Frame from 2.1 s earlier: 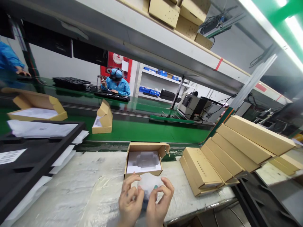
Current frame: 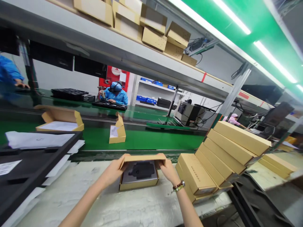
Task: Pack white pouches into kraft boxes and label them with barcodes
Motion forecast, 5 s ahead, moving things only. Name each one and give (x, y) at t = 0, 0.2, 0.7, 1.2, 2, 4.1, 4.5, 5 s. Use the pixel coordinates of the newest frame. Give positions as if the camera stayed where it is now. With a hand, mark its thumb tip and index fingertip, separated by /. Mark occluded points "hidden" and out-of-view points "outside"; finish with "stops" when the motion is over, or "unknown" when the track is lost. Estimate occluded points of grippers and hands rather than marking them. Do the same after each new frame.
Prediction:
kraft box with foam insert: (140, 172) (139, 180) (140, 171) (141, 171) (140, 171) (139, 175) stops
white barcode label: (7, 168) (7, 168) (7, 168) (7, 168) (7, 168) (143, 211) (141, 221) (140, 219)
left hand: (126, 163)/(132, 155) (118, 190)/(126, 172) (126, 164)/(124, 164) (126, 163)/(129, 161) (124, 166)/(126, 164) (142, 207)/(137, 188) (142, 222)/(139, 194) (137, 211)/(140, 211)
right hand: (161, 162)/(156, 157) (162, 187)/(156, 171) (158, 161)/(158, 165) (161, 164)/(158, 162) (159, 166)/(157, 163) unknown

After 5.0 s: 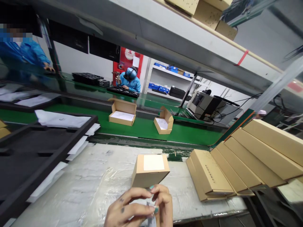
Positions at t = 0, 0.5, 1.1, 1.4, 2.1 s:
white barcode label: (151, 218) (151, 199) (155, 158) (154, 160) (153, 163)
left hand: (148, 211)/(152, 213) (148, 196)/(139, 182) (144, 173)/(138, 154) (144, 174)/(139, 166) (144, 175)/(142, 169)
right hand: (159, 205)/(155, 208) (165, 201)/(158, 202) (161, 154)/(164, 154) (157, 155)/(161, 156) (156, 156)/(160, 158)

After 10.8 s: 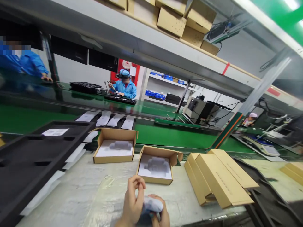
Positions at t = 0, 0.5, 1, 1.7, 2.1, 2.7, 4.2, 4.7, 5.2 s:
white pouch with dark device: (151, 206) (153, 169) (152, 167) hidden hidden hidden hidden hidden hidden
kraft box with foam insert: (156, 166) (156, 166) (156, 166) (156, 172) (160, 175) (157, 166) (159, 168) stops
white barcode label: (55, 132) (55, 132) (55, 132) (55, 132) (55, 132) (55, 132) hidden (87, 143) (133, 218)
left hand: (138, 183)/(139, 180) (147, 179)/(146, 165) (147, 178)/(144, 168) (136, 177)/(144, 163) (140, 170)/(142, 163) (142, 151)/(145, 153) unknown
right hand: (156, 212)/(153, 201) (157, 166)/(152, 162) (156, 162)/(155, 164) (177, 183)/(173, 167) (177, 169)/(177, 168) (178, 159)/(173, 157) unknown

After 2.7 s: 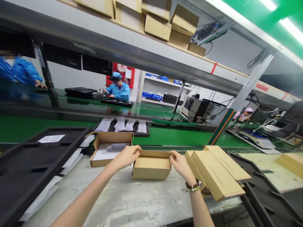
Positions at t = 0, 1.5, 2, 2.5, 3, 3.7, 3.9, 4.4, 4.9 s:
white barcode label: (51, 139) hidden (84, 148) (132, 218) outside (148, 224) (150, 215) (164, 176) (158, 182)

